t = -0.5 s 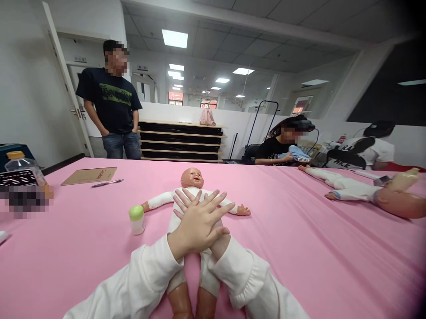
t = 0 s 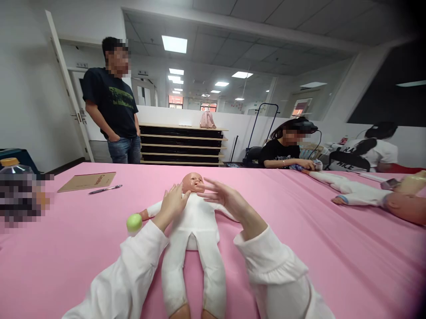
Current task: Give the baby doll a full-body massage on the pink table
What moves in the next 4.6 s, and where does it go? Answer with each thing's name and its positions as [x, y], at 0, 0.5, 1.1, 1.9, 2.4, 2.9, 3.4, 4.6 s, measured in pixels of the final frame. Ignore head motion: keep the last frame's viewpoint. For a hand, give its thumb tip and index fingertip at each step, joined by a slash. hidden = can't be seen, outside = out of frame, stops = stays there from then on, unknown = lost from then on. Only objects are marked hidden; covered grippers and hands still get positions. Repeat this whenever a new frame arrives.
left hand: [191, 188]/[185, 181] [193, 177]/[187, 172] [188, 176]/[186, 173] [185, 177]/[188, 174] [193, 177]/[188, 174] stops
right hand: [214, 178]/[201, 177] [196, 178]/[197, 173] [198, 177]/[195, 174] [200, 178]/[196, 175] [196, 177]/[196, 175] [198, 179]/[197, 175] [199, 177]/[197, 175] [195, 179]/[196, 175]

